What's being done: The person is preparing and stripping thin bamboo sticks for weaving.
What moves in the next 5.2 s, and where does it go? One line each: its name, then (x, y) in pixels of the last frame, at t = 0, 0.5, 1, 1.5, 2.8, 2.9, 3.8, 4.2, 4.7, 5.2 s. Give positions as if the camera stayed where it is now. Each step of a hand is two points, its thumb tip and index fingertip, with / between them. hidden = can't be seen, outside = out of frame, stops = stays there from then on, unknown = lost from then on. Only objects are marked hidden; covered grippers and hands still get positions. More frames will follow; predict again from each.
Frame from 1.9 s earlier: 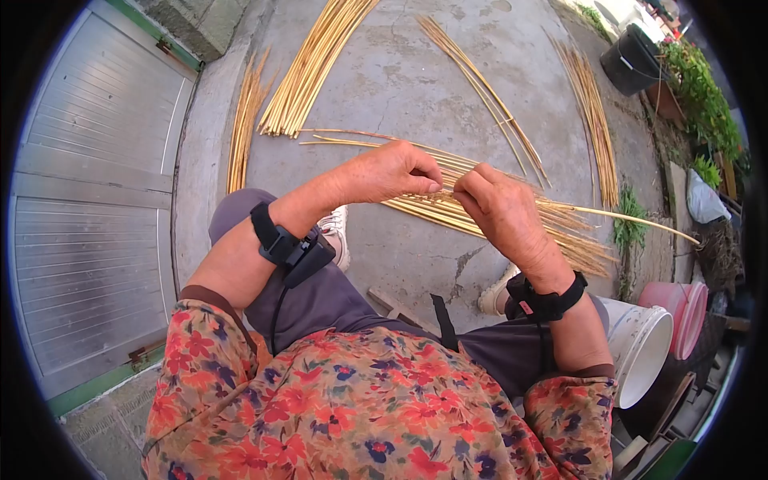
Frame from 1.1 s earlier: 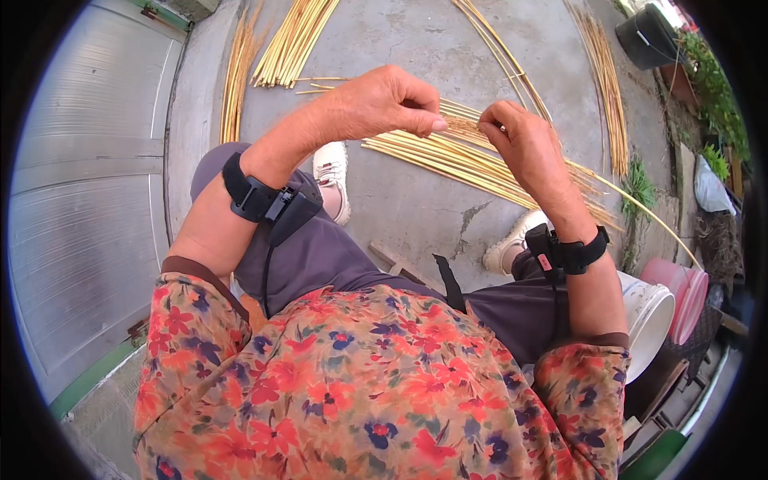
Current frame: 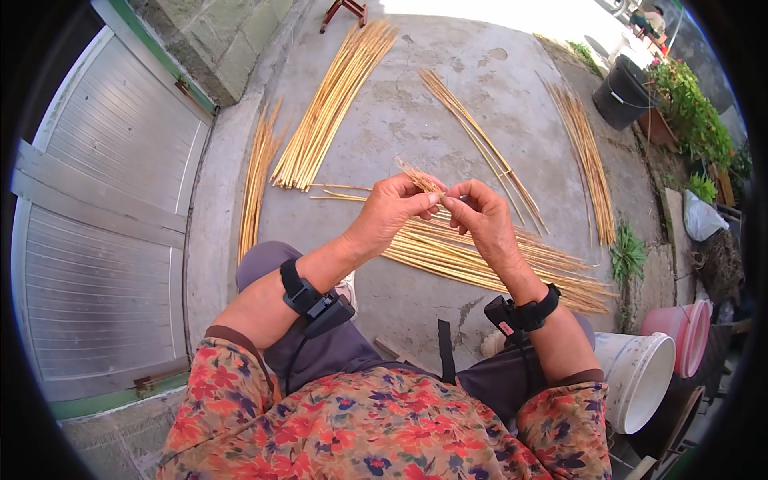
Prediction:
thin dried stalk with bristly tip: (442, 196) (524, 235) (535, 242) (535, 247) (545, 244) (545, 244) (545, 247) (544, 247) (513, 187) (559, 183)
left hand: (432, 194)/(439, 187) (416, 196)/(420, 188) (419, 207)/(421, 201) (403, 188)/(399, 183) (428, 226)/(428, 222) (427, 225)/(427, 221) (433, 230)/(434, 226) (428, 228)/(430, 221) (425, 185)/(422, 182) (464, 220)/(474, 188)
right hand: (446, 200)/(448, 202) (452, 207)/(458, 205) (454, 213)/(458, 210) (459, 218)/(463, 215) (459, 235)/(464, 232) (458, 235)/(463, 232) (459, 235)/(465, 233) (457, 236)/(461, 233) (510, 180)/(511, 173) (640, 158)/(637, 140)

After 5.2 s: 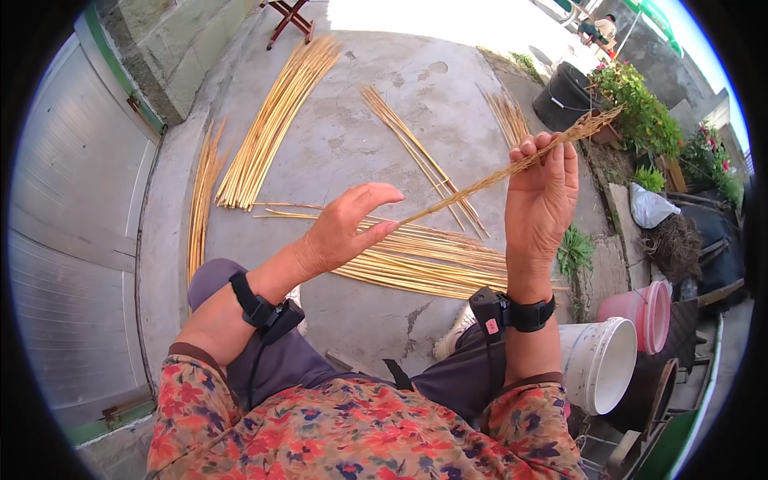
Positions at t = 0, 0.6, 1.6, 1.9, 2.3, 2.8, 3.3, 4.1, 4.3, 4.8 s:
thin dried stalk with bristly tip: (480, 185) (401, 185) (387, 173) (360, 171) (350, 174) (352, 176) (357, 175) (361, 174) (361, 173) (358, 168)
left hand: (393, 228)/(400, 197) (397, 194)/(410, 180) (398, 209)/(402, 214) (370, 183)/(378, 199) (356, 174)/(369, 188) (359, 178)/(369, 188) (368, 186)/(376, 185) (381, 210)/(384, 209) stops
right hand: (562, 153)/(557, 137) (497, 180)/(491, 167) (411, 229)/(392, 235) (415, 217)/(403, 225) (393, 237)/(383, 244) (382, 245)/(377, 249) (411, 231)/(410, 227) (393, 232)/(390, 237) (396, 229)/(393, 235) (410, 222)/(413, 213)

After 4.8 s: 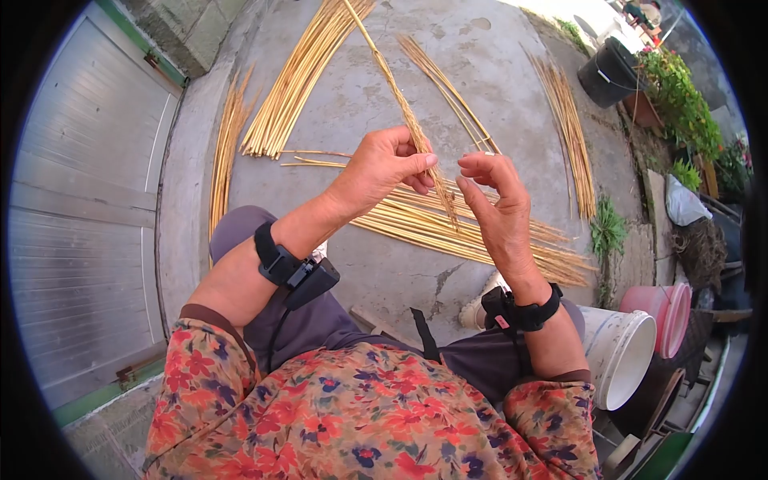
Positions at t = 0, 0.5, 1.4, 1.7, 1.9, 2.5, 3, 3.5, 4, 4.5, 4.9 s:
thin dried stalk with bristly tip: (406, 112) (409, 107) (348, 78) (386, 85) (394, 86) (398, 89) (356, 71) (380, 80) (402, 92) (404, 96) (410, 95)
left hand: (434, 159)/(433, 157) (437, 163)/(435, 163) (391, 116)/(395, 115) (419, 135)/(419, 132) (424, 138)/(425, 135) (428, 150)/(428, 147) (406, 116)/(410, 112) (416, 132)/(417, 128) (435, 154)/(435, 148) (439, 162)/(437, 156) (438, 158)/(434, 154)
right hand: (462, 178)/(466, 167) (444, 191)/(448, 183) (442, 244)/(436, 235) (453, 184)/(450, 170) (450, 181)/(449, 164) (448, 178)/(441, 169) (457, 191)/(448, 188) (460, 177)/(459, 172) (447, 172)/(442, 163) (451, 171)/(444, 162) (452, 176)/(456, 159)

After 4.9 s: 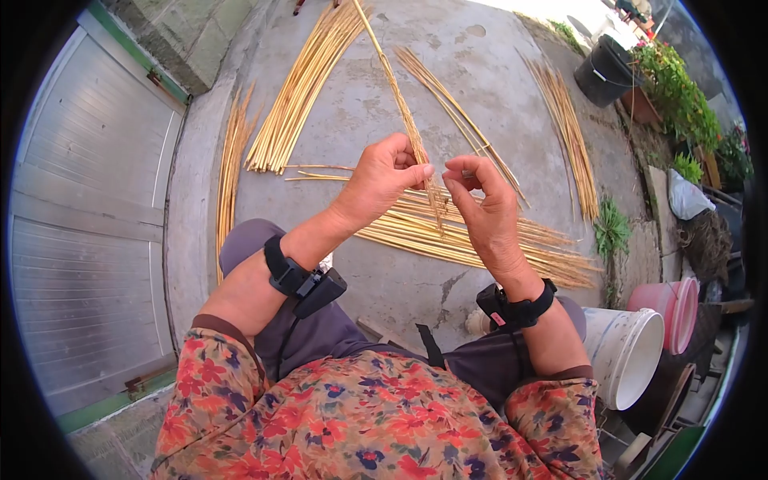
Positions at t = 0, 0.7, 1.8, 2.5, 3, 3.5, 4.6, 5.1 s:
thin dried stalk with bristly tip: (403, 108) (402, 108) (391, 100) (386, 96) (385, 96) (392, 94) (400, 97) (349, 88)
left hand: (433, 168)/(429, 165) (433, 167)/(422, 164) (431, 161)/(431, 158) (425, 162)/(422, 167) (426, 162)/(421, 165) (428, 169)/(428, 162) (431, 171)/(426, 172) (393, 135)/(398, 129)
right hand: (448, 185)/(450, 168) (440, 186)/(443, 169) (441, 181)/(443, 173) (435, 178)/(434, 171) (432, 178)/(434, 174) (434, 178)/(438, 174) (437, 173)/(436, 162) (432, 243)/(424, 233)

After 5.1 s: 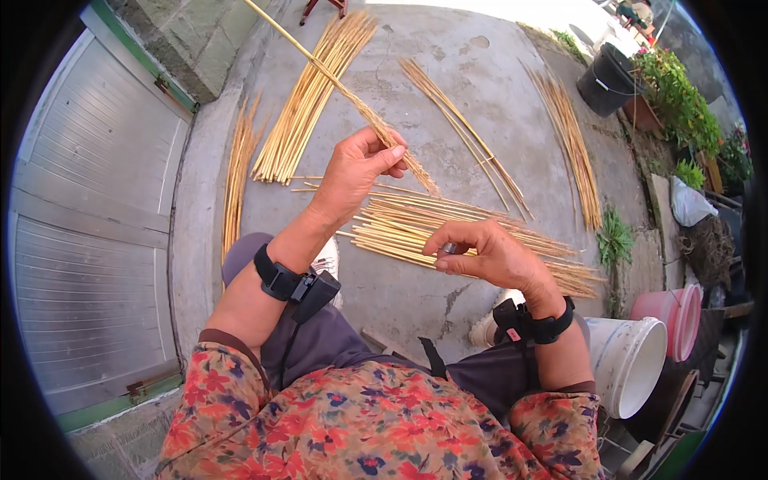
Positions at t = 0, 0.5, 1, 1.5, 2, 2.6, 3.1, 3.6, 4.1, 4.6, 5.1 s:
thin dried stalk with bristly tip: (356, 102) (382, 111) (382, 111) (364, 102) (405, 108) (460, 154) (521, 140) (513, 143) (509, 148) (524, 141) (517, 145)
left hand: (401, 149)/(405, 143) (430, 173)/(437, 167) (433, 177)/(438, 171) (411, 153)/(410, 152) (436, 161)/(441, 167) (452, 223)/(456, 235) (445, 189)/(453, 197) (451, 211)/(456, 216) (454, 216)/(456, 223) (442, 206)/(446, 209) (445, 219)/(449, 221)
right hand: (439, 255)/(431, 246) (461, 189)/(459, 178) (455, 190)/(453, 180) (444, 234)/(448, 216) (448, 204)/(436, 199) (458, 183)/(435, 184) (494, 167)/(487, 171) (485, 171)/(487, 181) (481, 173)/(479, 180) (487, 173)/(481, 175) (480, 174)/(477, 181)

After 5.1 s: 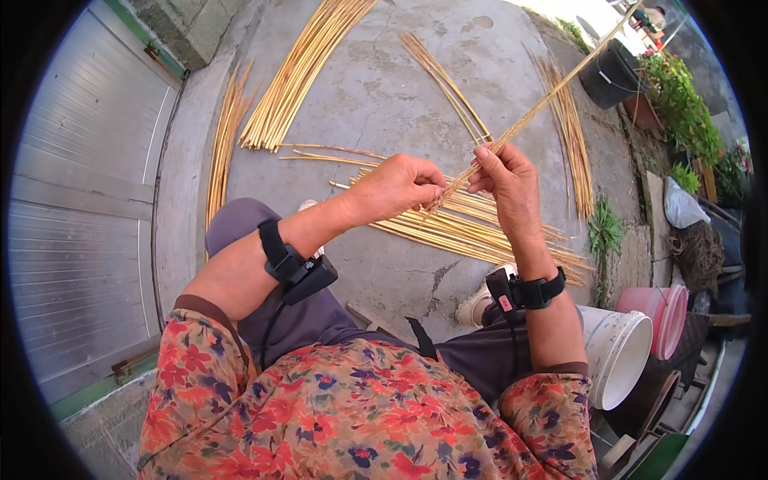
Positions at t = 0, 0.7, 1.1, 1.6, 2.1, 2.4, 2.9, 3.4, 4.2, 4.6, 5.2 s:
thin dried stalk with bristly tip: (521, 122) (551, 128) (542, 133) (533, 127) (535, 128) (529, 129) (526, 126) (524, 126) (532, 132) (543, 126) (521, 120)
left hand: (441, 192)/(444, 194) (429, 195)/(419, 199) (449, 195)/(449, 190) (445, 193)/(444, 196) (439, 181)/(440, 187) (440, 180)/(444, 184) (440, 191)/(444, 189) (438, 191)/(440, 192) (428, 176)/(431, 181) (419, 183)/(408, 190) (435, 190)/(435, 188)
right hand: (481, 148)/(476, 155) (510, 146)/(500, 151) (503, 148)/(499, 158) (494, 146)/(490, 157) (495, 146)/(489, 155) (493, 146)/(487, 155) (487, 148)/(483, 155) (484, 150)/(480, 157) (477, 158)/(471, 160) (493, 148)/(488, 155) (477, 145)/(476, 159)

